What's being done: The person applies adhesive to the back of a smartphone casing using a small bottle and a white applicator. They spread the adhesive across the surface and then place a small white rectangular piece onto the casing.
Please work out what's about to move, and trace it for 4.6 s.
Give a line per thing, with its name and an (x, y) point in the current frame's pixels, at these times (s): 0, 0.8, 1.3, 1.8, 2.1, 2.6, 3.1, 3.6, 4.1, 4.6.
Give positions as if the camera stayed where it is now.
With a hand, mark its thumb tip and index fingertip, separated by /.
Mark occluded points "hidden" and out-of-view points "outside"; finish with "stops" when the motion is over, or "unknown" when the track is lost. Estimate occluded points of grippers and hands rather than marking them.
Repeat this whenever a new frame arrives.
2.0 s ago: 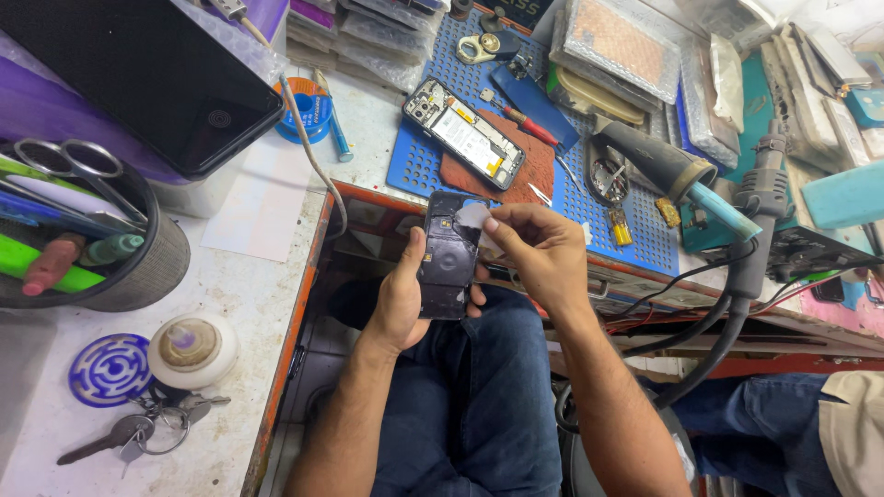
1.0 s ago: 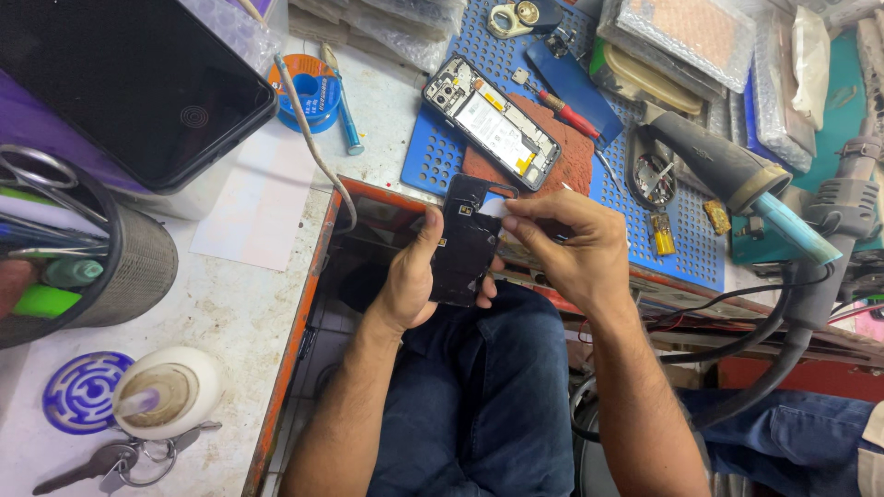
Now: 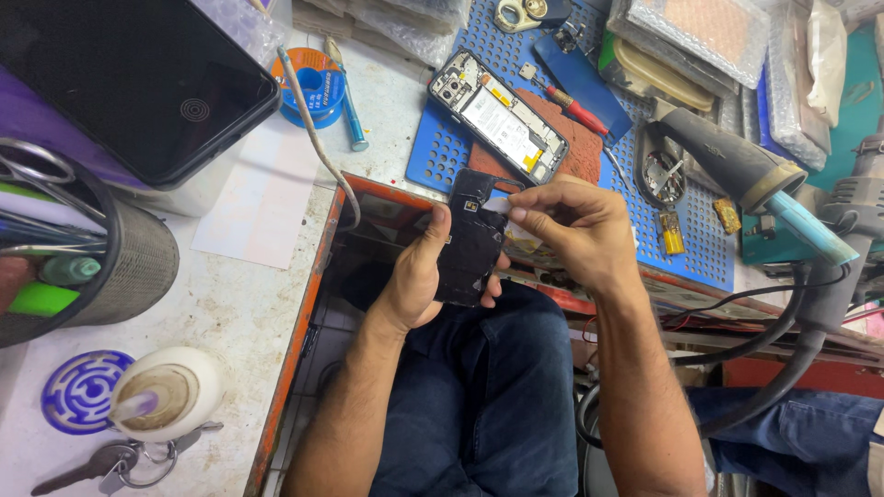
right hand: (516, 214)/(515, 203) (520, 222)/(518, 212) (521, 224)/(520, 216) (513, 212)/(515, 202) (516, 207)/(516, 195) (513, 204)/(514, 194) (510, 204)/(510, 196) (516, 195)/(519, 188) (508, 202)/(510, 192) (505, 202)/(502, 189)

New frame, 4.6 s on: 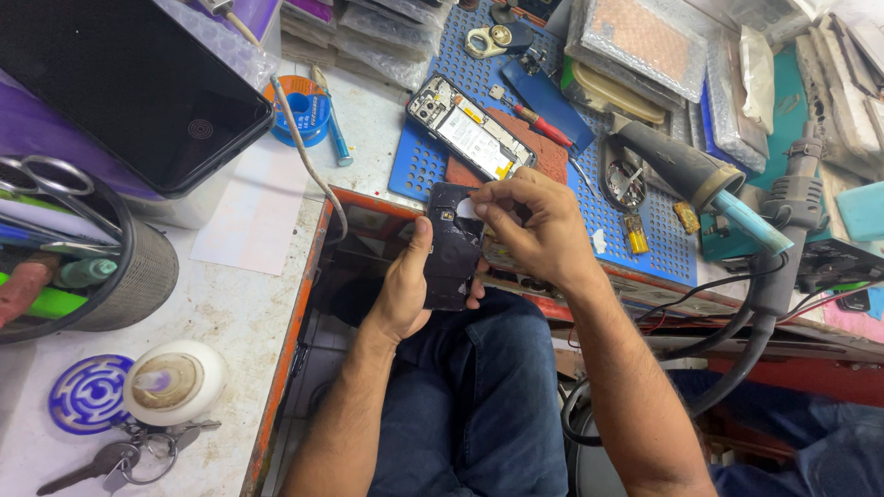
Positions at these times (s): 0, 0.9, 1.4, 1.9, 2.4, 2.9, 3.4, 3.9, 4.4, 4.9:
black smartphone casing: (450, 247) (451, 248) (451, 248) (452, 248) (453, 247) (454, 246) (453, 246) (453, 247) (447, 248) (425, 254)
flat white applicator with yellow mark: (471, 208) (468, 211) (471, 211) (470, 217) (488, 214) (488, 211) (479, 211) (477, 207) (471, 197) (440, 198)
small white squeeze bottle with purple nozzle: (175, 382) (175, 382) (175, 382) (175, 382) (175, 382) (175, 382) (175, 382) (175, 382) (175, 382) (197, 393)
left hand: (416, 219)/(476, 236) (415, 217)/(477, 238) (415, 217)/(476, 237) (414, 217)/(476, 233) (415, 217)/(478, 237) (416, 218)/(479, 237) (416, 218)/(479, 235) (413, 217)/(478, 232) (394, 226)/(478, 225) (368, 244)/(453, 228)
right hand: (481, 209)/(478, 198) (478, 207)/(477, 199) (481, 212)/(478, 201) (484, 225)/(484, 213) (501, 213)/(502, 204) (498, 209)/(499, 200) (482, 213)/(484, 194) (478, 211)/(484, 188) (293, 416)/(318, 273) (206, 434)/(189, 346)

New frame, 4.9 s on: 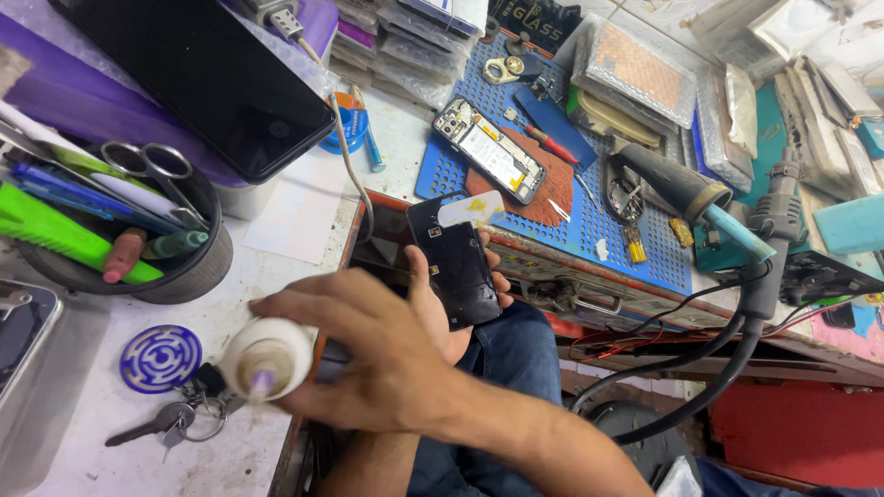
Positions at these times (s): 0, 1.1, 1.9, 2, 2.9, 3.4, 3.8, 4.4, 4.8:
black smartphone casing: (454, 260) (480, 299) (477, 298) (480, 294) (487, 266) (494, 259) stops
flat white applicator with yellow mark: (471, 210) (497, 241) (496, 240) (488, 238) (522, 232) (519, 229) stops
small white squeeze bottle with purple nozzle: (269, 358) (586, 197) (577, 194) (540, 206) (256, 328) stops
left hand: (404, 248)/(480, 238) (426, 283)/(507, 270) (422, 278)/(506, 270) (429, 269)/(510, 261) (453, 236)/(509, 257) (462, 230)/(512, 253) stops
right hand: (271, 397)/(271, 312) (609, 203)/(581, 188) (576, 209)/(591, 157) (514, 256)/(543, 183) (543, 225)/(550, 208) (533, 233)/(534, 225) (531, 230)/(533, 221) stops

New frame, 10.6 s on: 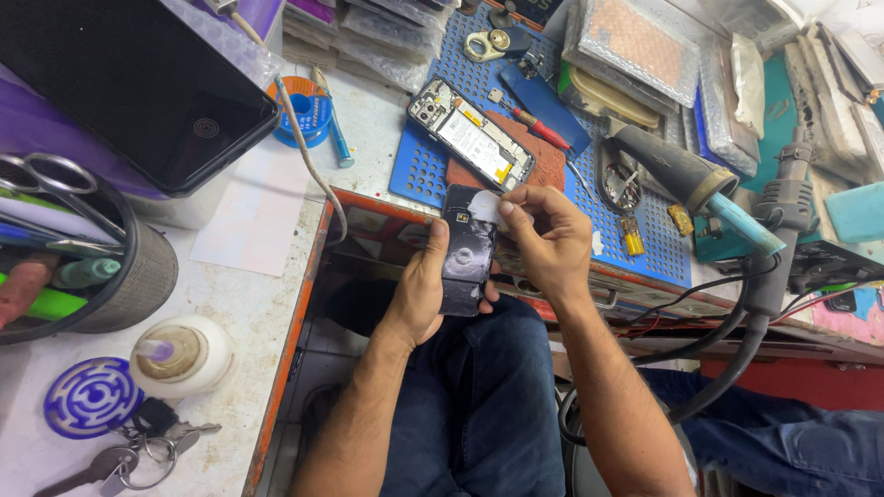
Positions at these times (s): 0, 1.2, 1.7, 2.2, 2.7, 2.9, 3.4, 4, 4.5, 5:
left hand: (432, 221)/(490, 249) (431, 222)/(488, 246) (431, 222)/(488, 247) (430, 221)/(487, 247) (431, 221)/(488, 250) (433, 222)/(488, 247) (432, 222)/(489, 247) (431, 223)/(488, 247) (432, 224)/(486, 246) (404, 232)/(483, 241)
right hand: (505, 205)/(508, 198) (500, 214)/(502, 207) (497, 212)/(498, 208) (495, 212)/(497, 206) (498, 212)/(497, 207) (500, 208)/(501, 204) (500, 204)/(502, 199) (496, 215)/(495, 208) (495, 213)/(494, 204) (536, 206)/(539, 181)

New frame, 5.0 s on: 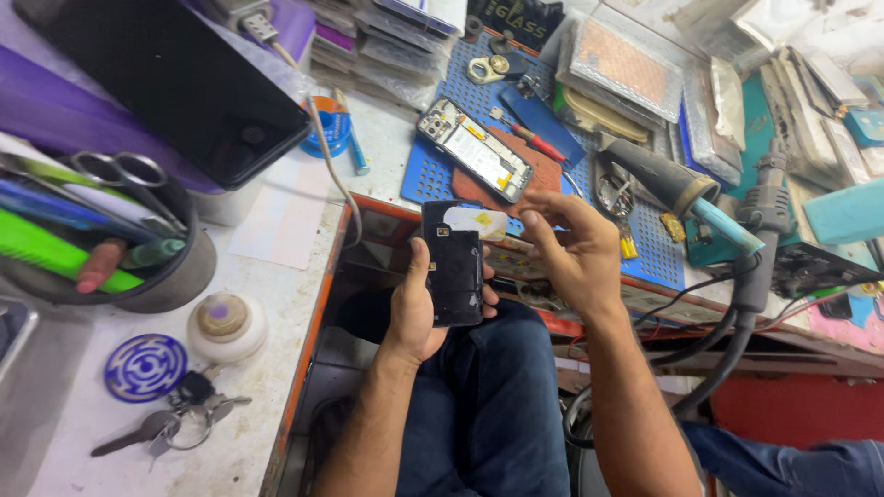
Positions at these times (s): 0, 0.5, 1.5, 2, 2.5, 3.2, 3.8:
black smartphone casing: (454, 264) (404, 267) (469, 303) (465, 301) (463, 302) (455, 302) (448, 289)
flat white applicator with yellow mark: (477, 221) (411, 216) (480, 247) (475, 248) (475, 247) (466, 246) (460, 238)
small white squeeze bottle with purple nozzle: (228, 327) (228, 327) (573, 198) (566, 202) (568, 199) (554, 198) (244, 329)
left hand: (408, 242)/(479, 250) (349, 251)/(428, 237) (415, 288)/(494, 276) (412, 287)/(492, 275) (410, 288)/(491, 275) (400, 288)/(482, 273) (396, 267)/(472, 263)
right hand: (526, 216)/(528, 195) (200, 396)/(230, 266) (570, 216)/(535, 204) (564, 218)/(527, 215) (564, 217)/(530, 207) (550, 210)/(535, 187) (217, 394)/(248, 288)

